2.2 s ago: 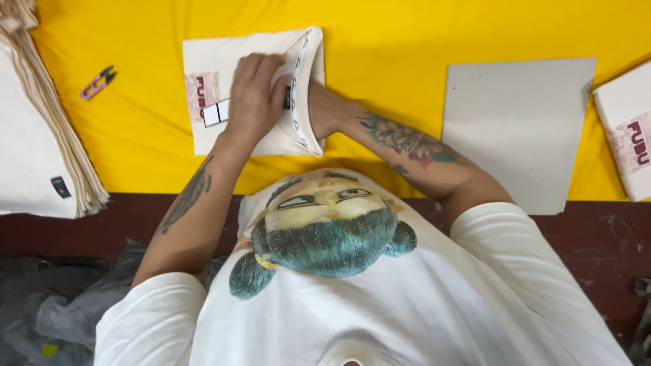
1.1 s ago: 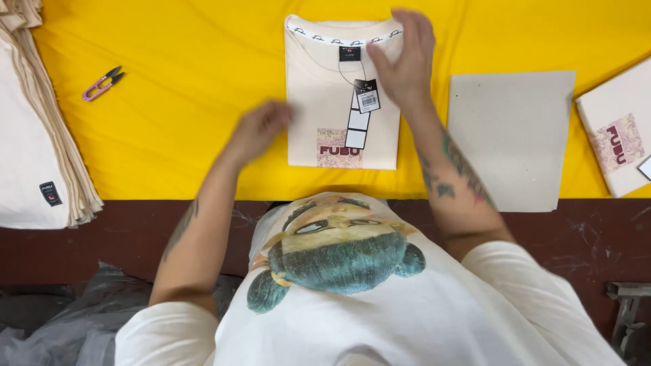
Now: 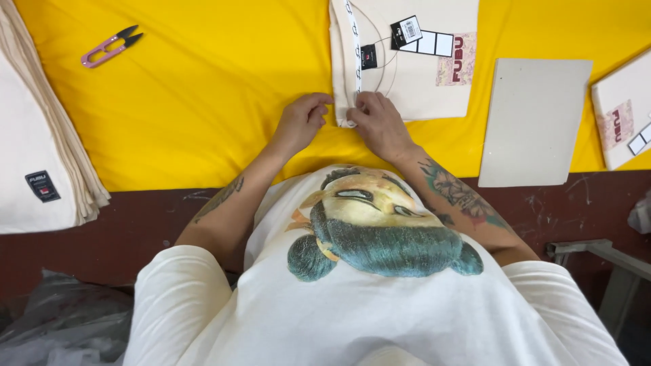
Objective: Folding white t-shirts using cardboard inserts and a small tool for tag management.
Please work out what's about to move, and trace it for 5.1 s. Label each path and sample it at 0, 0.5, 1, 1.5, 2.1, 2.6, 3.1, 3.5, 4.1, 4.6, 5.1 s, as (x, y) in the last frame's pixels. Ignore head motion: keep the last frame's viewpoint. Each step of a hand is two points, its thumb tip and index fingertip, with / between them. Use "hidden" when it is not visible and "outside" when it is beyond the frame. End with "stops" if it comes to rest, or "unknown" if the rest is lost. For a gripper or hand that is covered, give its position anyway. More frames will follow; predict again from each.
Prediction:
left hand: (321, 107)/(330, 99) (336, 126)/(337, 120) (339, 130)/(336, 126) (333, 130)/(347, 127) (355, 112)/(361, 107) (375, 100)/(382, 88) (392, 83)/(396, 82) (397, 91)/(401, 84) (358, 24)/(361, 16) (322, 1)/(322, 7) outside
right hand: (354, 121)/(348, 114) (348, 115)/(344, 112) (352, 118)/(350, 118) (356, 126)/(362, 107) (417, 93)/(432, 70) (423, 94)/(428, 73) (427, 93)/(429, 74) (426, 95)/(426, 77) (378, 108)/(411, 71) (339, 105)/(336, 73) (342, 105)/(339, 74)

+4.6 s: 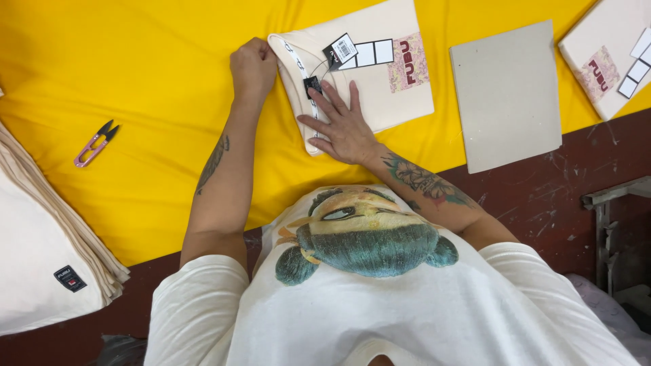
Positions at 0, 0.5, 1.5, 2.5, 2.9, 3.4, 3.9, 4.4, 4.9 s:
folded cream FUBU t-shirt with tags: (356, 76) (358, 78) (364, 82) (335, 100) (338, 95) (340, 87) (334, 69) (322, 91) (319, 92)
left hand: (269, 49)/(271, 53) (271, 36)/(270, 41) (299, 93)/(288, 71) (235, 107)/(235, 101) (283, 28)/(287, 27) (290, 6)/(292, 9) (252, 90)/(246, 73) (223, 134)/(228, 119) (290, 162)/(303, 157)
right hand: (306, 140)/(294, 114) (308, 140)/(297, 114) (422, 97)/(427, 83) (316, 177)/(305, 146) (334, 150)/(333, 130) (349, 128)/(354, 99) (362, 62)/(361, 33) (368, 121)/(365, 105) (369, 91)/(376, 71)

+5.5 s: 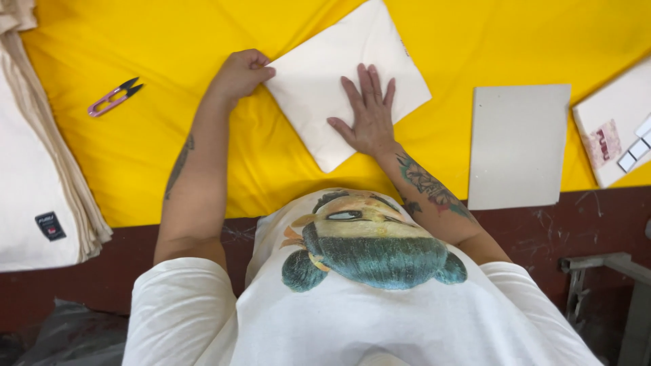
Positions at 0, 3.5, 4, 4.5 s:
folded cream FUBU t-shirt with tags: (346, 86) (290, 314) (290, 314) hidden
cream FUBU t-shirt with black hem label: (28, 183) outside outside outside
right hand: (329, 118)/(344, 77) (19, 152)/(18, 151) (66, 262)/(62, 253) (59, 245)/(70, 242)

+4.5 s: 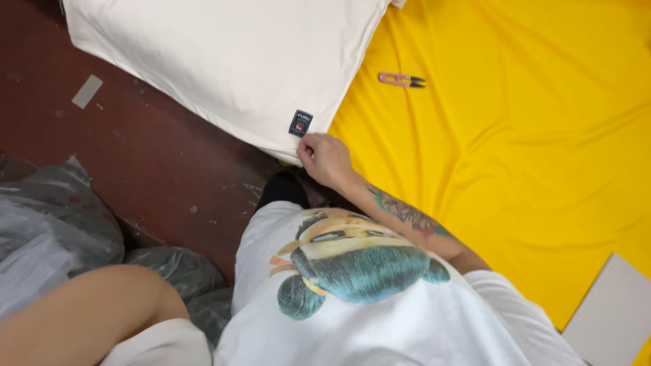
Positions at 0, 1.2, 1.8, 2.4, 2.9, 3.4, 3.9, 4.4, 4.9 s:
cream FUBU t-shirt with black hem label: (239, 51) (253, 16) (247, 45) (230, 50) (239, 14) (268, 11) outside outside outside
right hand: (300, 149)/(305, 153) (324, 140)/(330, 146) (323, 136)/(330, 147) (315, 141)/(323, 148) (370, 117)/(371, 113) (388, 115)/(392, 113) (359, 93)/(386, 98) (319, 72)/(348, 70) (380, 95)/(389, 94)

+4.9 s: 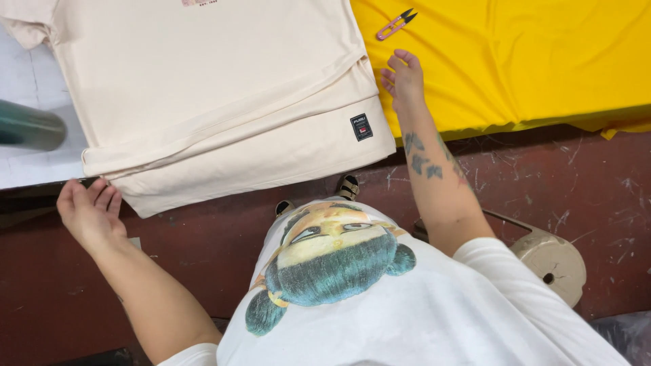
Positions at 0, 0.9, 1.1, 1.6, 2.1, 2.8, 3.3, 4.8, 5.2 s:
cream FUBU t-shirt with black hem label: (209, 66) (209, 66) (209, 66) (218, 75) (225, 72) (223, 77) (220, 74) stops
pink thread snips: (396, 24) (288, 109) (260, 85) (284, 139) (326, 109) (325, 110) (325, 109) (311, 108) (317, 110)
left hand: (73, 185)/(75, 181) (313, 96)/(324, 97) (280, 92)/(276, 84) (296, 137)/(298, 125) (342, 110)/(341, 86) (342, 112)/(340, 87) (340, 108)/(340, 86) (326, 105)/(328, 83) (332, 106)/(332, 85)
right hand: (393, 58)/(397, 50) (329, 118)/(335, 101) (361, 73)/(355, 73) (361, 67)/(357, 66) (353, 102)/(351, 93) (355, 94)/(350, 94) (352, 97)/(346, 94) (346, 96)/(340, 93) (346, 96)/(337, 94)

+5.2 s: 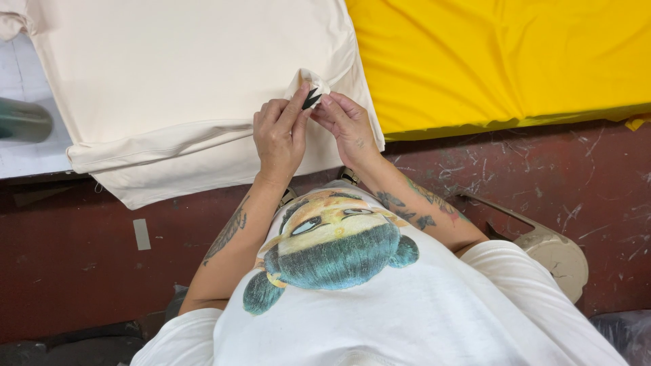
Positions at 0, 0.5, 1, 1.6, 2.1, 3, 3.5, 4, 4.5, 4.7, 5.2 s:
cream FUBU t-shirt with black hem label: (193, 66) (196, 63) (195, 65) (198, 65) (207, 90) (199, 115) (224, 129) (205, 94) (212, 106) (204, 99) (199, 92)
pink thread snips: (305, 103) (308, 104) (317, 104) (323, 104) (56, 178) (27, 252) (117, 290) (165, 145) (163, 135) stops
left hand: (307, 107)/(306, 85) (308, 110)/(308, 88) (317, 112)/(316, 89) (315, 110)/(318, 90) (89, 168)/(76, 160) (73, 241)/(72, 243) (151, 278)/(138, 284) (205, 144)/(184, 128) (218, 96)/(220, 74) (214, 82)/(222, 71) (224, 90)/(229, 81)
right hand: (323, 96)/(315, 93) (333, 93)/(325, 90) (337, 95)/(329, 94) (336, 99)/(327, 97) (377, 130)/(381, 124) (384, 153)/(386, 151) (359, 212)/(355, 208) (308, 15)/(315, 6) (292, 114)/(294, 108) (292, 105)/(297, 106) (315, 57)/(323, 46)

